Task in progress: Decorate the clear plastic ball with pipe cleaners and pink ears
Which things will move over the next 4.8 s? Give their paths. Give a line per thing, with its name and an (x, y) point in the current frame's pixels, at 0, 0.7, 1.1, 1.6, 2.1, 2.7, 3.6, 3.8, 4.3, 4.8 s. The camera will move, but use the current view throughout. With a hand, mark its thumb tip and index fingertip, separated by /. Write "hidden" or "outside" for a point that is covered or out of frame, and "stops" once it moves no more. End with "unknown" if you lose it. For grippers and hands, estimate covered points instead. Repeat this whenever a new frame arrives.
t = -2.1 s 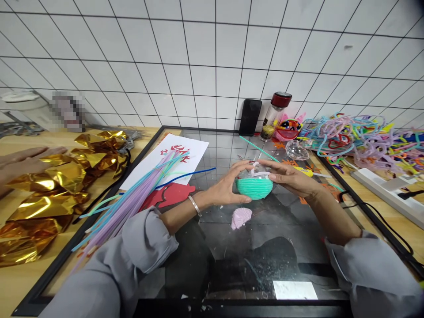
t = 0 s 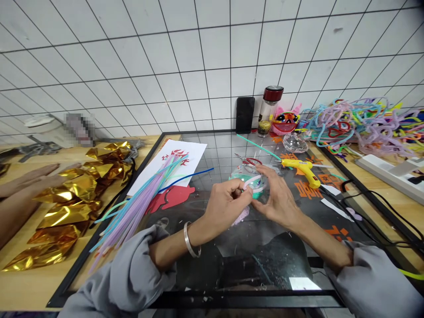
clear plastic ball wrapped in pipe cleaners: (250, 183) (248, 181) (250, 184) (254, 189) (259, 189) (261, 185) (258, 189) (259, 188) stops
left hand: (251, 190)/(247, 200) (232, 179)/(230, 183) (234, 179)/(233, 185) (240, 184)/(239, 187) (250, 192)/(246, 191) (265, 206)/(262, 164) (257, 199)/(259, 168) (253, 193)/(258, 169) (252, 193)/(254, 167) (259, 195)/(258, 168)
right hand: (249, 197)/(254, 171) (251, 197)/(251, 170) (252, 196)/(250, 174) (252, 195)/(248, 179) (257, 192)/(250, 186) (264, 186)/(258, 178) (260, 192)/(252, 181) (260, 193)/(251, 182) (261, 196)/(249, 182) (268, 189)/(264, 192)

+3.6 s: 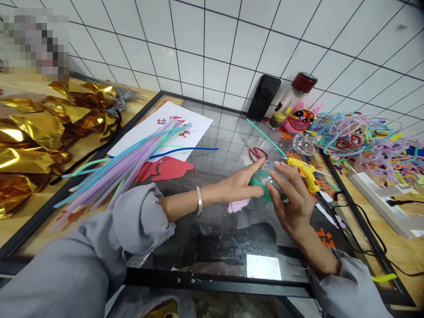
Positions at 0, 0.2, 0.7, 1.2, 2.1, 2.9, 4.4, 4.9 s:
left hand: (263, 192)/(271, 162) (260, 185)/(269, 162) (258, 185)/(263, 159) (266, 189)/(268, 161) (269, 200)/(274, 163) (259, 183)/(256, 159) (260, 189)/(266, 163) (255, 186)/(266, 157)
right hand: (268, 186)/(266, 173) (267, 187)/(266, 174) (268, 190)/(264, 174) (279, 186)/(273, 187) (277, 188)/(269, 188) (293, 177)/(285, 172) (292, 178)/(288, 180) (292, 177)/(288, 181)

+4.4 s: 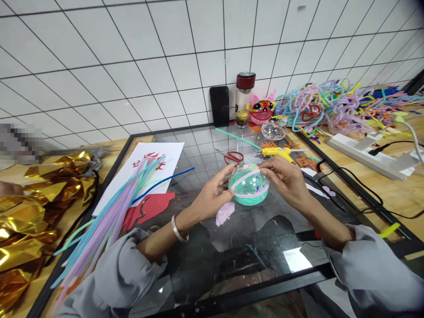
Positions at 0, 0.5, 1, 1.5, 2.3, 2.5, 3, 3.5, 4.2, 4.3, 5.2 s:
left hand: (237, 192)/(238, 164) (233, 190)/(234, 160) (229, 191)/(236, 162) (232, 194)/(239, 163) (237, 195)/(247, 168) (237, 196)/(248, 170) (249, 211)/(242, 164) (250, 202)/(240, 162) (250, 205)/(239, 164) (249, 204)/(239, 164) (248, 201)/(239, 166)
right hand: (261, 170)/(259, 173) (260, 170)/(260, 174) (259, 181)/(256, 173) (257, 186)/(255, 173) (242, 194)/(245, 167) (242, 194)/(246, 167) (243, 192)/(248, 166) (242, 191)/(249, 166) (246, 192)/(253, 166) stops

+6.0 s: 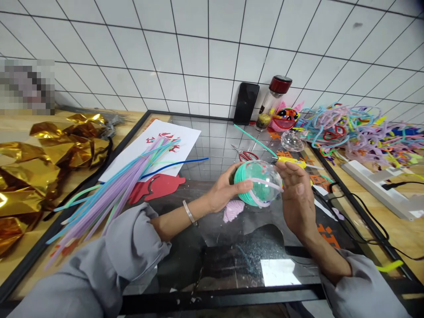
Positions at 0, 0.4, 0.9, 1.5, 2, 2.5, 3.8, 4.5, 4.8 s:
clear plastic ball wrapped in pipe cleaners: (258, 184) (250, 174) (245, 169) (249, 174) (253, 178) (249, 178) (251, 180) stops
left hand: (254, 183)/(251, 166) (237, 161)/(250, 164) (231, 157)/(246, 161) (237, 161)/(249, 165) (249, 176)/(247, 164) (261, 192)/(247, 164) (264, 198)/(254, 162) stops
right hand: (296, 186)/(285, 166) (283, 173)/(278, 170) (276, 173)/(270, 173) (273, 170)/(266, 173) (267, 177)/(270, 159) (262, 187)/(259, 193) (266, 190)/(260, 191) (263, 191)/(262, 198) (264, 191)/(261, 197)

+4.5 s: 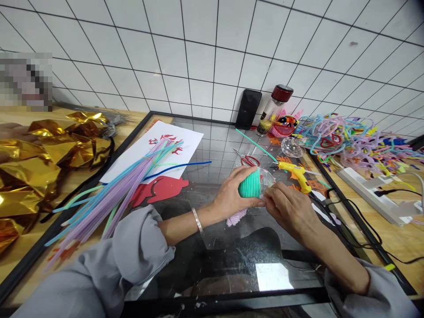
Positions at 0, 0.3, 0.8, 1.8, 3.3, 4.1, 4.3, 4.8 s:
clear plastic ball wrapped in pipe cleaners: (256, 185) (256, 185) (256, 186) (255, 186) (252, 183) (253, 179) (254, 177) (251, 174)
left hand: (266, 205)/(260, 167) (266, 205)/(261, 169) (265, 200)/(261, 170) (261, 206)/(260, 171) (259, 188)/(251, 166) (243, 172)/(244, 163) (243, 170)/(245, 161) (236, 165)/(247, 164)
right hand: (266, 195)/(265, 202) (267, 195)/(264, 201) (268, 195)/(265, 203) (268, 195)/(265, 202) (263, 182)/(266, 190) (253, 202)/(265, 164) (251, 198)/(266, 162) (247, 197)/(271, 158)

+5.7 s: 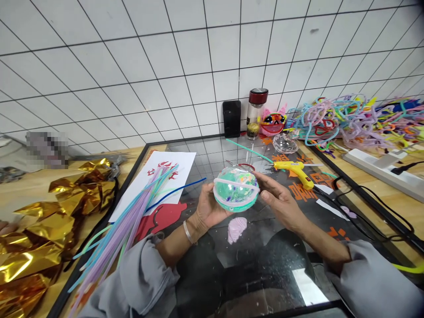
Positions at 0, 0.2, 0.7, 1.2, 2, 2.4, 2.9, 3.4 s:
clear plastic ball wrapped in pipe cleaners: (236, 188) (239, 188) (244, 190) (247, 193) stops
left hand: (218, 183)/(234, 172) (221, 185)/(233, 172) (233, 191)/(237, 176) (237, 197)/(237, 178) (238, 198)/(242, 177) (234, 202)/(239, 177) (230, 205)/(237, 181) (232, 202)/(237, 180)
right hand: (261, 193)/(252, 174) (259, 194)/(253, 174) (262, 193)/(253, 175) (265, 194)/(252, 175) (263, 194)/(254, 175) (258, 201)/(254, 176) (255, 214)/(253, 177) (264, 207)/(254, 175)

